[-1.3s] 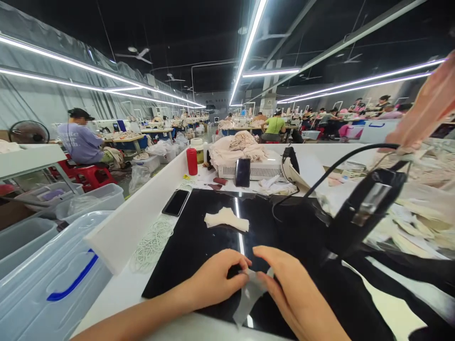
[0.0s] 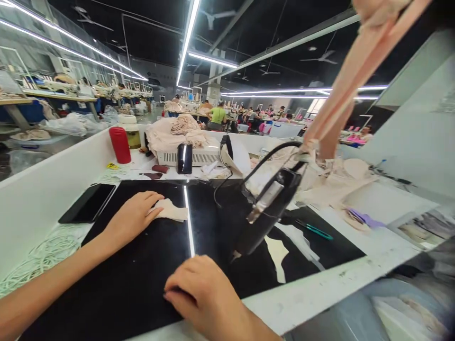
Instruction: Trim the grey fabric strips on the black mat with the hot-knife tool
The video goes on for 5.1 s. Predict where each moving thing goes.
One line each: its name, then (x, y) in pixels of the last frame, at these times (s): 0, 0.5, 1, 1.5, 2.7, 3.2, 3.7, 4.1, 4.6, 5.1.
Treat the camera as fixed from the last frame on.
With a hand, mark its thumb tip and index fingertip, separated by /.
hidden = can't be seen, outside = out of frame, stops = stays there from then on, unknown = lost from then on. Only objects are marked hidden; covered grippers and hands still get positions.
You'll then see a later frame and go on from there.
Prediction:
translucent grey fabric piece: (277, 253) (277, 253) (277, 251) (280, 252) (281, 312) (239, 305) (221, 316) (213, 296) (210, 272) (210, 272)
left hand: (163, 208)/(164, 200) (235, 277)/(239, 277) (269, 285)/(270, 274) (275, 289)/(271, 271) (274, 282)/(271, 281) (231, 282)/(226, 280) (218, 282)/(209, 281) (215, 267)/(209, 274) (195, 271)/(203, 273) (195, 270)/(203, 269)
right hand: (166, 288)/(167, 295) (279, 270)/(277, 268) (282, 266)/(277, 272) (289, 238)/(287, 245) (301, 279)/(287, 294) (257, 289)/(250, 276) (246, 293)/(234, 280) (223, 284)/(221, 291) (227, 274)/(218, 278) (296, 233)/(295, 232)

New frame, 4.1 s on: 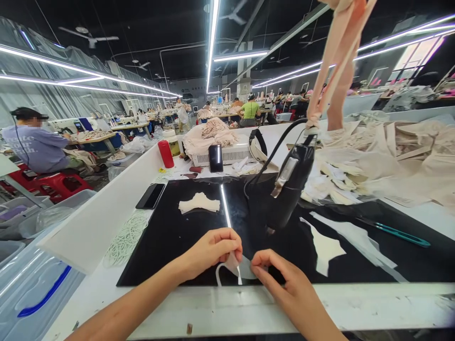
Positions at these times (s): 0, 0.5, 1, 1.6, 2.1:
translucent grey fabric piece: (240, 269) (240, 254) stops
narrow grey fabric strip: (355, 238) (355, 238) (355, 238) (370, 244) (395, 237)
left hand: (241, 246)/(238, 253) (228, 253)/(235, 256) stops
right hand: (253, 266)/(252, 273) (258, 260)/(250, 263) (352, 231)/(354, 231) (366, 220)/(368, 228) (383, 211)/(376, 219)

